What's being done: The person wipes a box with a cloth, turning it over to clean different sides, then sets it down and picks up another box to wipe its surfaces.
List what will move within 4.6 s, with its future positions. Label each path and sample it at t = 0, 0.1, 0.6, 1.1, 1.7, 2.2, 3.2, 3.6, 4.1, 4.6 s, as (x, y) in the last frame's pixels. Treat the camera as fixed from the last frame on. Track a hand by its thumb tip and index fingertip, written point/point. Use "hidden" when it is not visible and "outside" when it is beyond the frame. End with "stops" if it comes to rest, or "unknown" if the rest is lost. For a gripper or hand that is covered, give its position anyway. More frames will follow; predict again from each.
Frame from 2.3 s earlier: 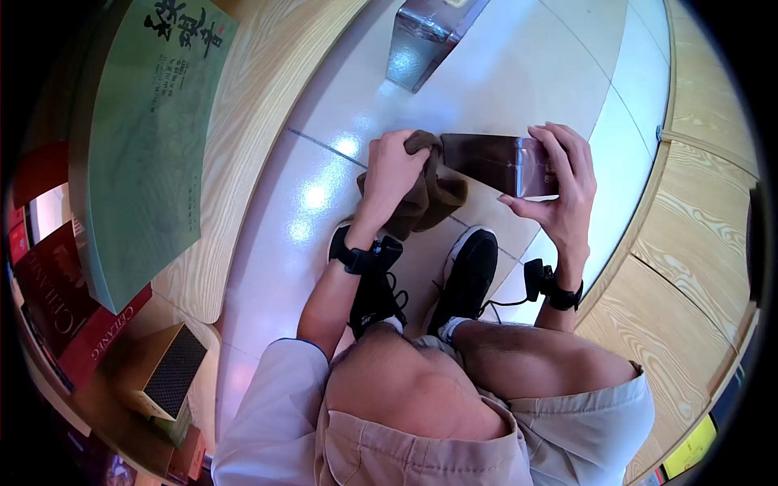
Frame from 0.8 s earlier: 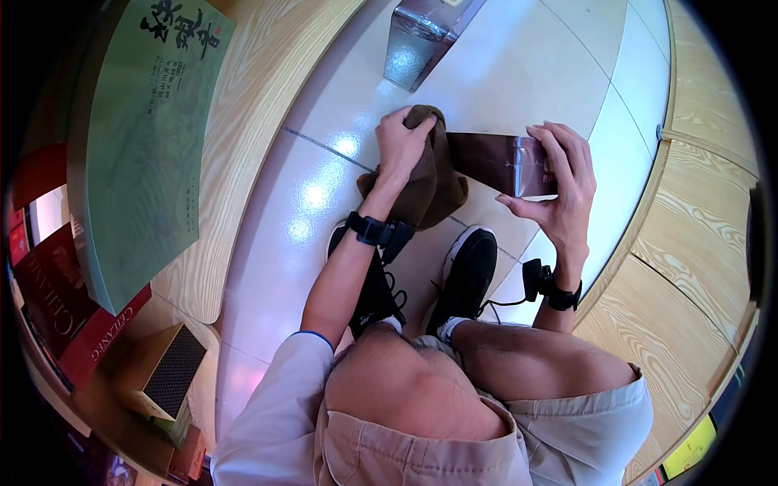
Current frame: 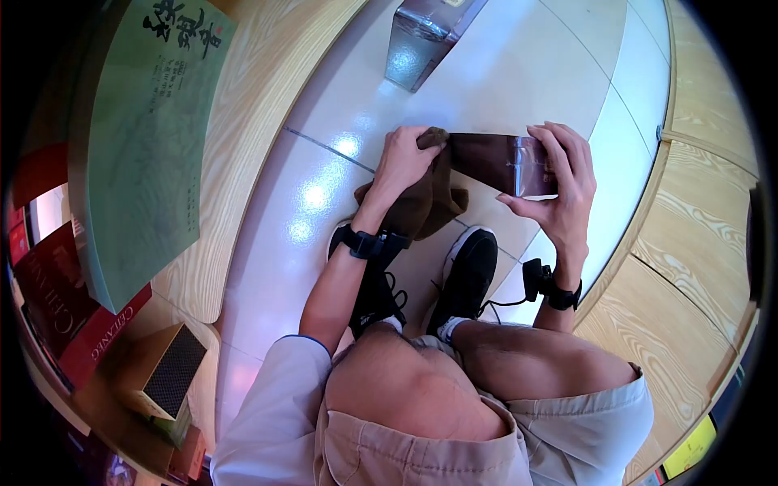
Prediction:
left hand: (441, 142)/(435, 129) (440, 142)/(436, 128) (442, 146)/(441, 134) (429, 148)/(427, 137) (439, 137)/(435, 127) (430, 115)/(419, 107) (437, 141)/(433, 132) (437, 129)/(434, 117) (439, 119)/(430, 112) (442, 143)/(437, 130)

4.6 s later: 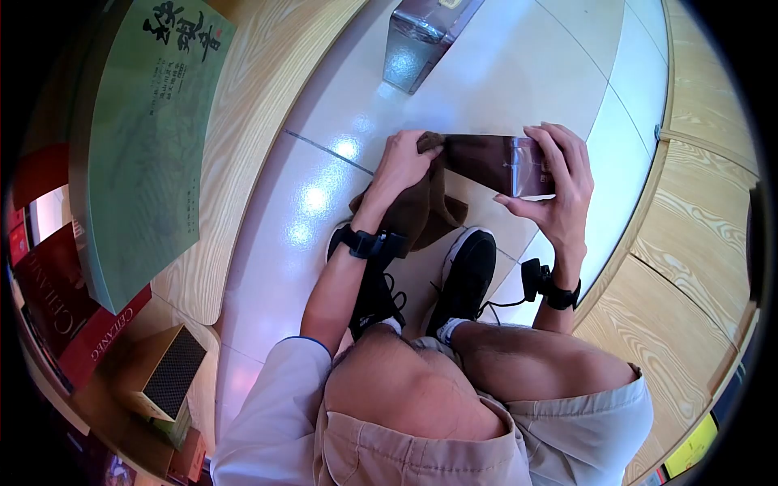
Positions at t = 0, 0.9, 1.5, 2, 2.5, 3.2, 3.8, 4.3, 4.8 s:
brown cloth: (422, 204) (427, 191) (422, 202) (426, 198) (427, 196) (428, 185) (406, 199) (415, 203) (424, 204)
left hand: (439, 143)/(434, 130) (437, 120)/(429, 115) (436, 140)/(431, 134) (443, 137)/(436, 129) (445, 134)/(436, 125) (441, 118)/(433, 113) (402, 152)/(397, 152) (410, 175)/(399, 173) (426, 190)/(416, 183)

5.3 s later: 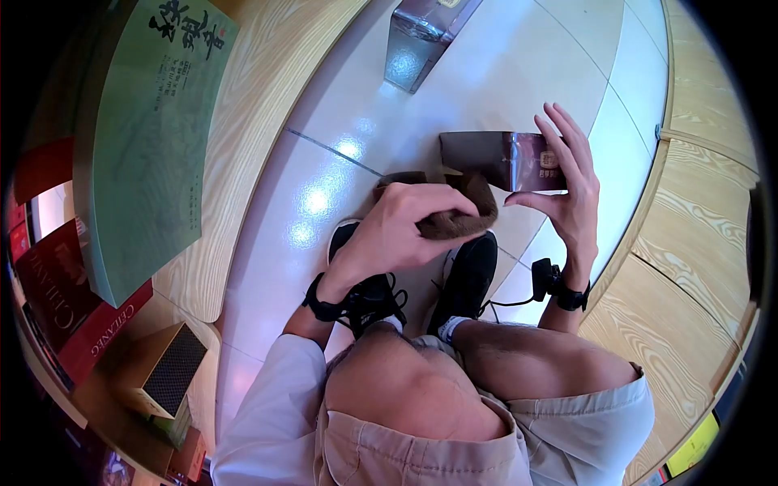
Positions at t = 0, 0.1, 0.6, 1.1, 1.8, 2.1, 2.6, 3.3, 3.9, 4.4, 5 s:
brown cloth: (459, 207) (471, 219) (521, 233) (571, 226) (584, 245) (560, 254) (556, 241) (550, 238) (543, 231) (542, 230) (535, 227)
maroon tea tin box: (504, 160) (504, 160) (504, 160) (504, 160) (512, 167) (505, 176) (481, 153) (443, 155) (430, 159) (432, 162) (442, 168)
left hand: (467, 230)/(468, 207) (475, 243)/(484, 220) (531, 265)/(549, 241) (582, 294)/(617, 251) (533, 198)/(563, 147) (543, 215)/(566, 149) (540, 188)/(532, 129) (500, 167)/(466, 131) (473, 171)/(443, 129) (470, 126)/(452, 129) (497, 128)/(494, 104)
right hand: (506, 196)/(535, 112) (506, 201)/(536, 114) (541, 213)/(580, 156) (575, 229)/(588, 206) (608, 202)/(588, 190) (553, 222)/(568, 161) (542, 218)/(560, 146) (475, 229)/(529, 142) (468, 221)/(518, 138) (472, 224)/(521, 141) (472, 226)/(520, 140)

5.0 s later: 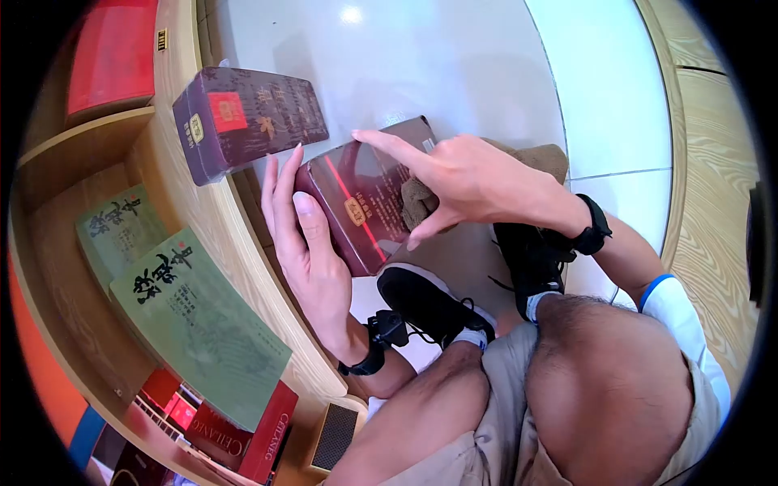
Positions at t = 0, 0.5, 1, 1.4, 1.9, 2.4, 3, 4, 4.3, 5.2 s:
brown cloth: (486, 176) (448, 194) (443, 118) (406, 132) (402, 165) (407, 169) (427, 175) (468, 187) (463, 208) (397, 201)
left hand: (294, 189)/(294, 150) (304, 183)/(308, 141) (309, 182)/(312, 144) (314, 181)/(315, 142) (317, 180)/(317, 141) (317, 180)/(316, 141) (314, 179)/(315, 143) (303, 183)/(305, 145) (306, 183)/(307, 146) (317, 178)/(322, 137)
right hand: (419, 235)/(363, 127) (436, 220)/(381, 133) (415, 124)/(410, 98) (388, 135)/(366, 109) (373, 159)/(347, 133) (382, 189)/(354, 157) (396, 215)/(364, 180) (436, 272)/(394, 259) (438, 215)/(418, 190) (404, 213)/(350, 163)

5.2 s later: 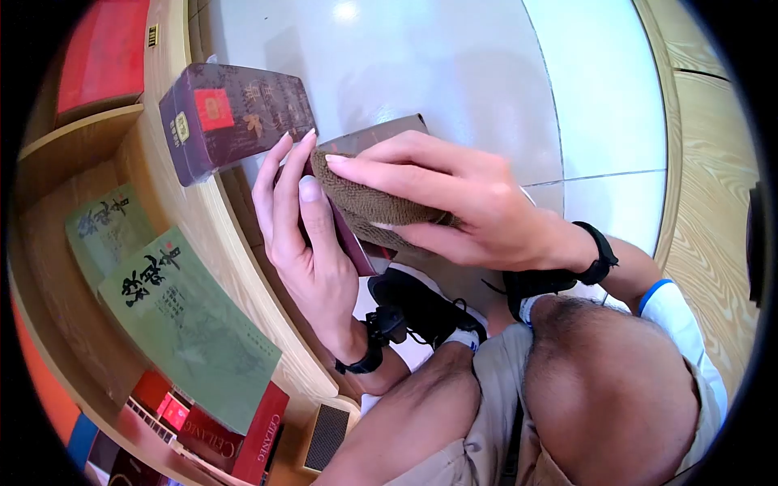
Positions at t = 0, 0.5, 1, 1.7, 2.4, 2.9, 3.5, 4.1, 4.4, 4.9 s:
brown cloth: (387, 204) (391, 231) (408, 225) (429, 194) (399, 216) (409, 221) (425, 224) (439, 205) (424, 219) (396, 194)
maroon tea tin box: (367, 192) (362, 186) (363, 185) (360, 196) (358, 193) (356, 195) (356, 196) (357, 196) (355, 193) (340, 206)
left hand: (303, 178)/(308, 135) (298, 178)/(303, 138) (296, 178)/(300, 139) (312, 179)/(300, 139) (316, 179)/(296, 143) (308, 181)/(292, 147) (309, 183)/(292, 148) (305, 188)/(287, 154) (321, 190)/(285, 154) (325, 189)/(285, 153)
right hand: (393, 216)/(337, 164) (401, 254)/(343, 227) (411, 274)/(363, 259) (439, 194)/(388, 171) (400, 223)/(354, 196) (411, 248)/(364, 229) (418, 272)/(381, 260) (433, 279)/(397, 275) (428, 223)/(398, 201) (368, 185)/(357, 161)

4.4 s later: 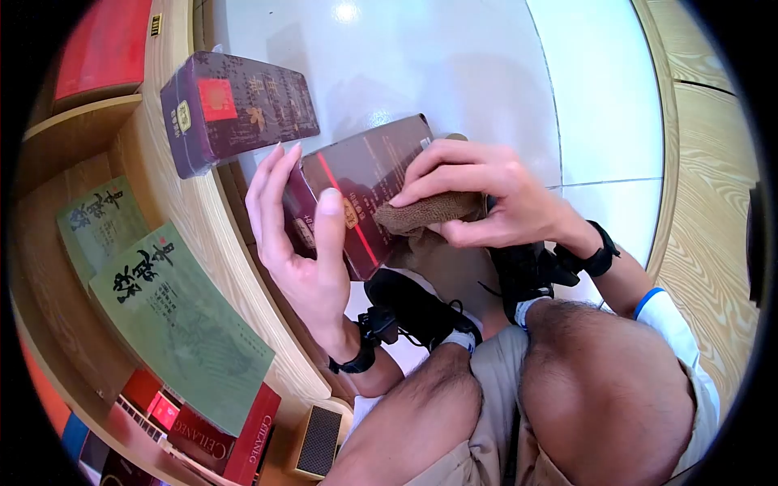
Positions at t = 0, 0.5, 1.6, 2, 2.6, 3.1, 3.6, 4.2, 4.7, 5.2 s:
brown cloth: (432, 219) (405, 193) (399, 183) (399, 179) (404, 196) (405, 195) (407, 186) (411, 176) (417, 168) (433, 166)
maroon tea tin box: (362, 191) (347, 203) (345, 205) (343, 203) (345, 203) (348, 203) stops
left hand: (328, 186)/(292, 147) (332, 185)/(291, 146) (345, 190)/(303, 141) (338, 189)/(299, 141) stops
right hand: (434, 223)/(406, 200) (376, 182)/(367, 157) (345, 157)/(344, 130) (340, 143)/(346, 115) (382, 199)/(369, 175) (376, 191)/(364, 171) (367, 169)/(361, 147) (367, 142)/(363, 122) (368, 118)/(368, 99) (414, 118)/(409, 85)

